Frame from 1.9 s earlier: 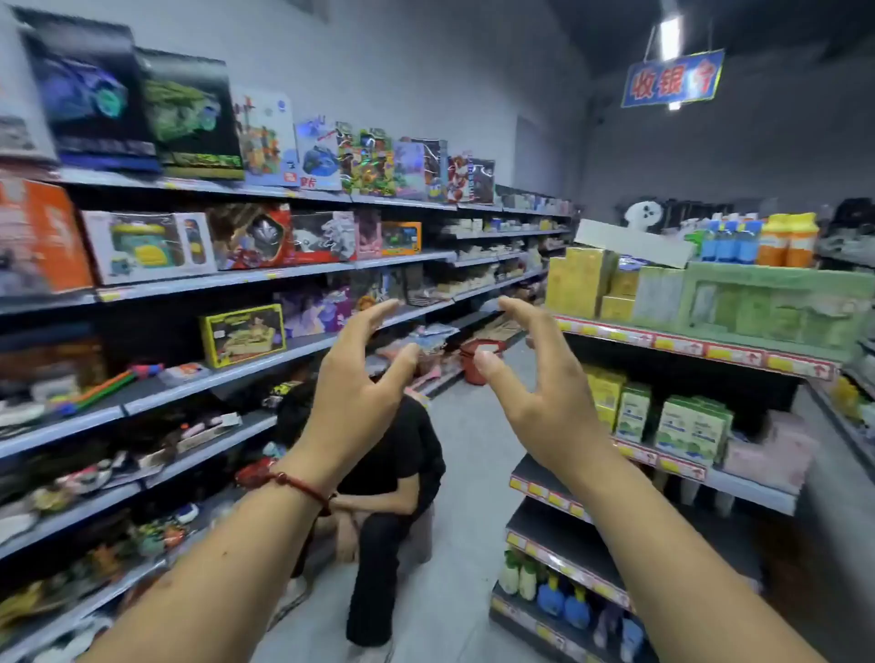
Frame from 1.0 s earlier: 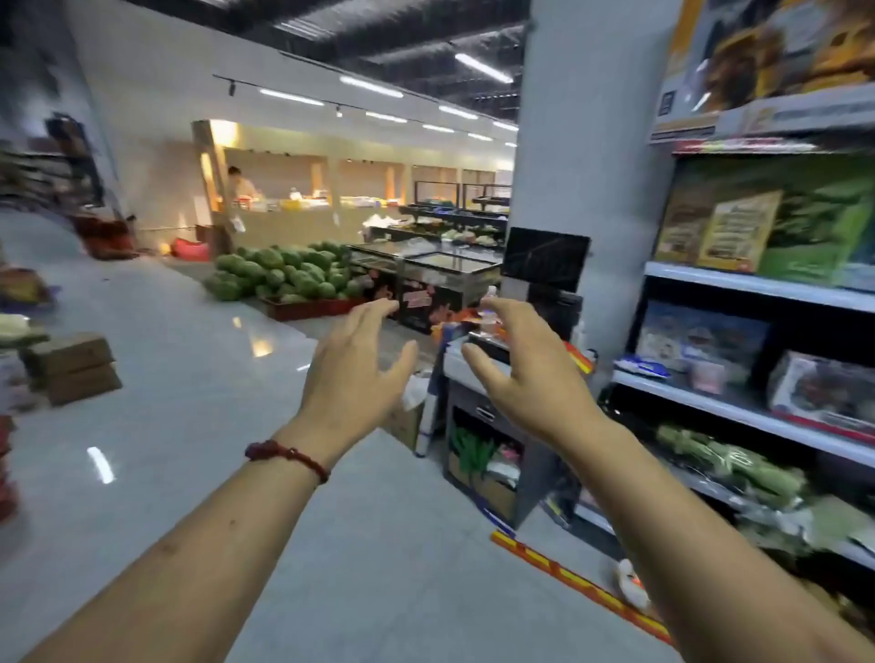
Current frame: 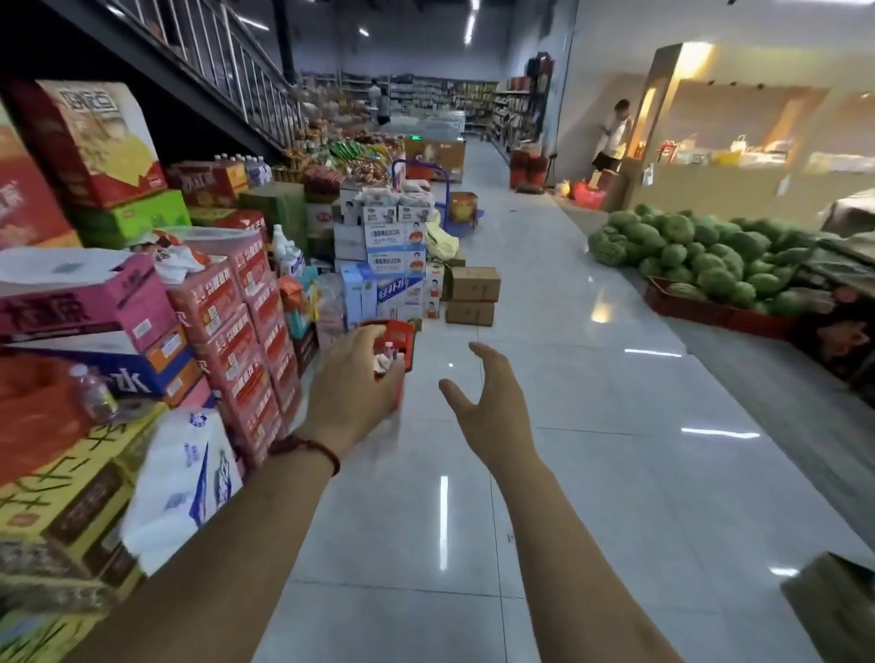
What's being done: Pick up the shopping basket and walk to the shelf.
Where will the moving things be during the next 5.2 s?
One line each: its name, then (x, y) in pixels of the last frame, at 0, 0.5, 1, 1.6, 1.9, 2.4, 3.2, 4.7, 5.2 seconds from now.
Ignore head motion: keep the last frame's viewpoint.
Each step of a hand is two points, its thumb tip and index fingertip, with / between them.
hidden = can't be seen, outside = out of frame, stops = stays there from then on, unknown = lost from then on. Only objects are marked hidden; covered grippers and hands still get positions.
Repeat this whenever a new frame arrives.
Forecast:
red shopping basket: (394, 350) (394, 350) (394, 350) (394, 350) (394, 350) (382, 349) (388, 350) outside hidden
left hand: (402, 356)/(384, 330) (392, 283)/(381, 274) (372, 253)/(361, 250) (351, 248)/(339, 251) (364, 283)/(357, 291) (380, 360)/(378, 370) (416, 366)/(412, 363) unknown
right hand: (444, 379)/(472, 344) (415, 280)/(425, 267) (392, 250)/(398, 239) (379, 251)/(379, 248) (385, 271)/(381, 271) (387, 316)/(386, 315) (376, 315)/(368, 326) outside unknown

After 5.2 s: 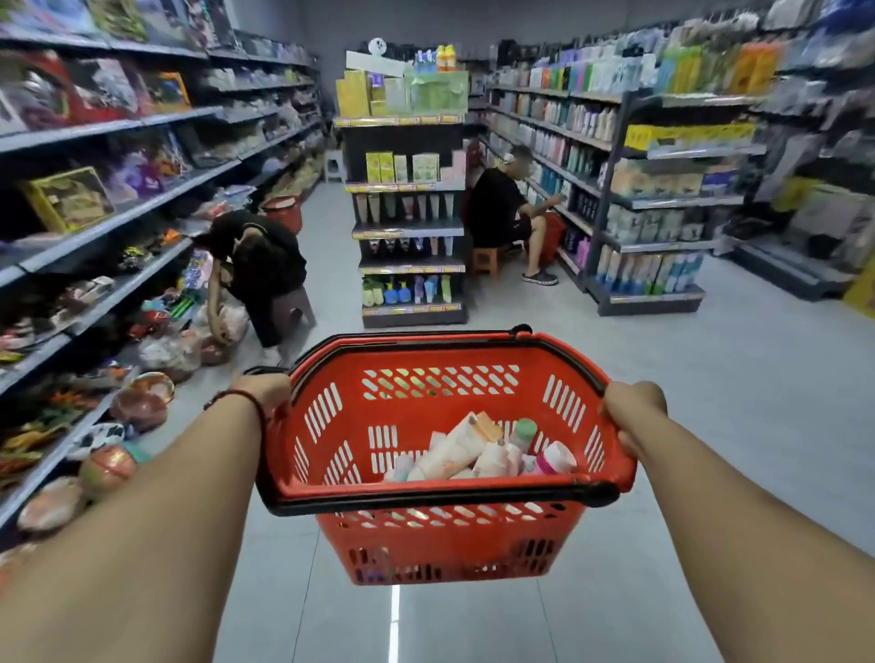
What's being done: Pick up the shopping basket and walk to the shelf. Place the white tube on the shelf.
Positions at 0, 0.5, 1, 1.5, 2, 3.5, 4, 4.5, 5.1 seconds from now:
red shopping basket: (416, 445) (433, 290) (418, 240) (407, 240) (405, 282) (403, 299) stops
white tube with orange top: (458, 447) (458, 447) (458, 447) (458, 447) (458, 447) (458, 447) (412, 335) (406, 324) (390, 277)

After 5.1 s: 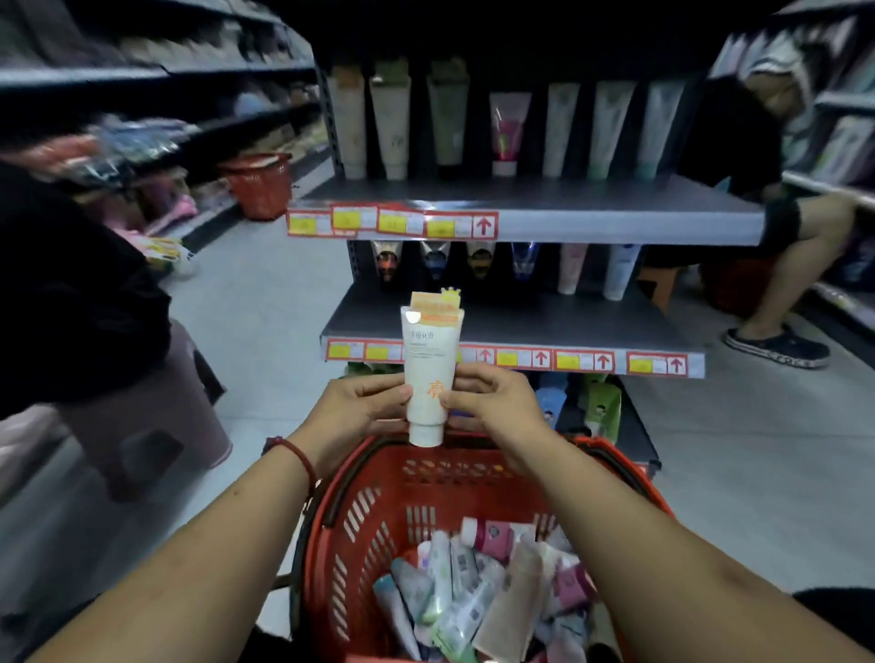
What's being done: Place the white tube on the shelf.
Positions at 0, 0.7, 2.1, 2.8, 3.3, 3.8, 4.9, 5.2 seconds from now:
white tube with orange top: (431, 369) (359, 137) (363, 154) (346, 148) stops
white tube with orange top: hidden hidden hidden hidden hidden hidden (480, 505) (478, 465)
left hand: (409, 392)/(416, 380) (328, 134)/(332, 123) (338, 183)/(336, 175) (364, 237)/(358, 205) (432, 435)/(426, 396) (504, 582)/(495, 550) (487, 515)/(477, 480) (472, 470)/(482, 438)
right hand: (443, 401)/(444, 374) (363, 143)/(365, 118) (356, 187)/(369, 171) (384, 227)/(388, 178) (450, 443)/(453, 395) (534, 580)/(538, 533) (508, 495)/(497, 544) (488, 450)/(482, 451)

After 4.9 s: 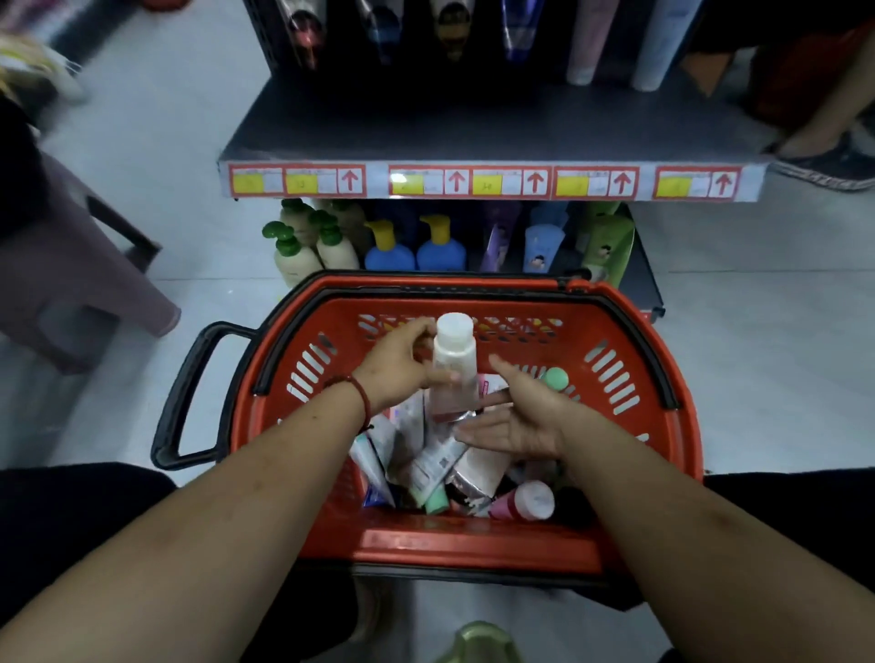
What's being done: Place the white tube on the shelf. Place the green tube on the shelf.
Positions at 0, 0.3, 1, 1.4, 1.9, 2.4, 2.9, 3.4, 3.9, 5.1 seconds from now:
white tube with orange top: (453, 366) (444, 326) (359, 91) outside outside outside outside stops
wide cream tube with green top: (483, 466) (483, 466) (483, 466) (483, 466) (483, 466) (483, 466) (483, 466) (483, 466) (483, 466) (478, 408)
slim white and green tube: (435, 468) (435, 468) (435, 468) (435, 468) (435, 468) (435, 468) (435, 468) (435, 468) hidden (413, 408)
left hand: (456, 383)/(446, 343) (433, 337)/(444, 296) (329, 130)/(335, 101) outside outside outside outside (421, 352)/(415, 301) (448, 460)/(440, 434) (444, 390)/(439, 392)
right hand: (483, 358)/(469, 411) (453, 311)/(447, 311) (380, 164)/(363, 55) outside outside outside outside (463, 355)/(467, 285) (528, 447)/(524, 406) (486, 447)/(502, 395)

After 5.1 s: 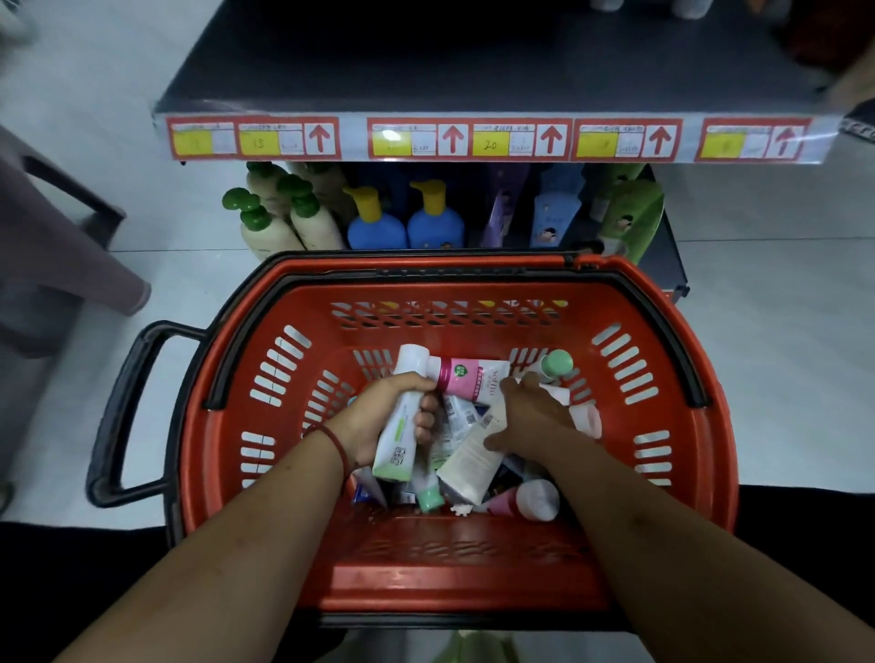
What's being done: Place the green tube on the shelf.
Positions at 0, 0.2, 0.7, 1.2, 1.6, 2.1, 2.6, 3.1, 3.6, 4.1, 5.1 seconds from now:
wide cream tube with green top: (479, 454) (474, 461) (451, 407) (484, 344) (464, 233) (461, 130) outside outside hidden outside outside
slim white and green tube: (402, 414) (395, 417) (381, 401) (348, 362) (259, 275) (218, 163) outside hidden hidden hidden hidden
left hand: (438, 390)/(432, 393) (428, 367)/(430, 392) (413, 349)/(415, 371) (358, 287)/(382, 318) (267, 160)/(334, 189) (130, 43)/(235, 114) (165, 37)/(232, 67) unknown
right hand: (486, 446)/(504, 386) (503, 449)/(488, 396) (463, 441)/(467, 399) (495, 328)/(449, 339) (480, 197)/(434, 212) (477, 67)/(432, 119) outside outside unknown

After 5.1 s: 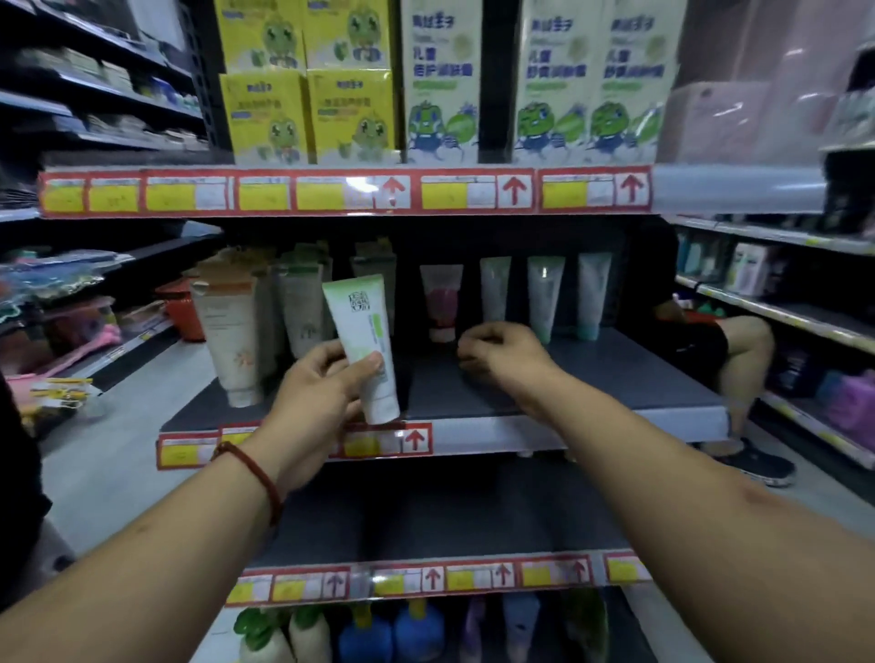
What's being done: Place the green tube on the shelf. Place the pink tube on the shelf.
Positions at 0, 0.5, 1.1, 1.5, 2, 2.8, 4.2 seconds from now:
slim white and green tube: (364, 347) (527, 306) (513, 310) (507, 306) (526, 313) hidden hidden
left hand: (378, 359)/(372, 350) (536, 321)/(517, 308) (509, 336)/(503, 321) (496, 346)/(486, 334) (468, 384)/(450, 347) outside outside
right hand: (458, 344)/(456, 342) (574, 330)/(576, 328) (517, 336)/(516, 335) (514, 336)/(518, 343) (505, 389)/(508, 346) outside outside

